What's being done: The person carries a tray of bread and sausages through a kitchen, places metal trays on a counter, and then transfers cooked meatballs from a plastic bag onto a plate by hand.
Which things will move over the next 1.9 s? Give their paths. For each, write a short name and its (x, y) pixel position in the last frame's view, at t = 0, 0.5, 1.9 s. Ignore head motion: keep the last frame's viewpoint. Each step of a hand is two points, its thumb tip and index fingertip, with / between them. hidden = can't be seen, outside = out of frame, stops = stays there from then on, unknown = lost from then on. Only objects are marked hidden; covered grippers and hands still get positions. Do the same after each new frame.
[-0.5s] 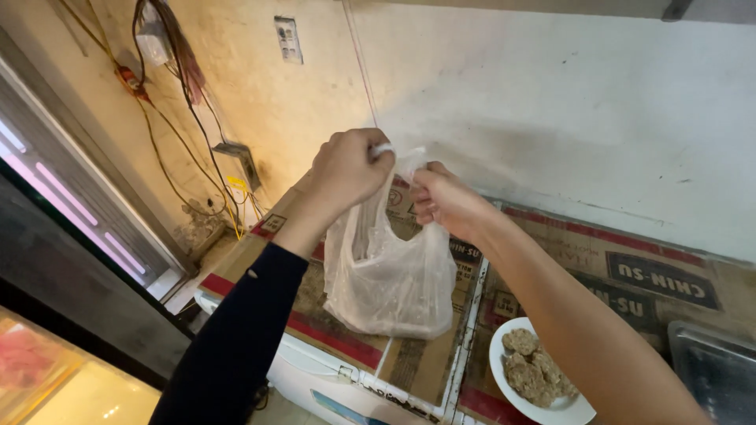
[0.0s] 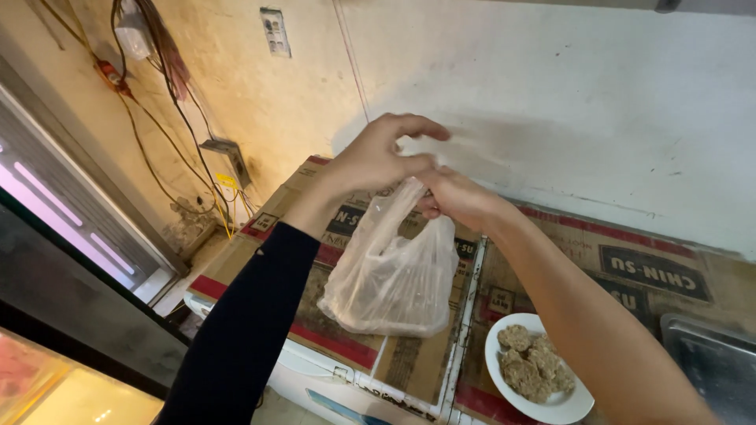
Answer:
translucent white plastic bag of food: (392, 277) (390, 278) (376, 288)
left hand: (428, 170)/(442, 144) (392, 187)/(401, 181) (306, 270)/(298, 287)
right hand: (408, 174)/(403, 187) (422, 153)/(403, 187) (449, 237)/(457, 239)

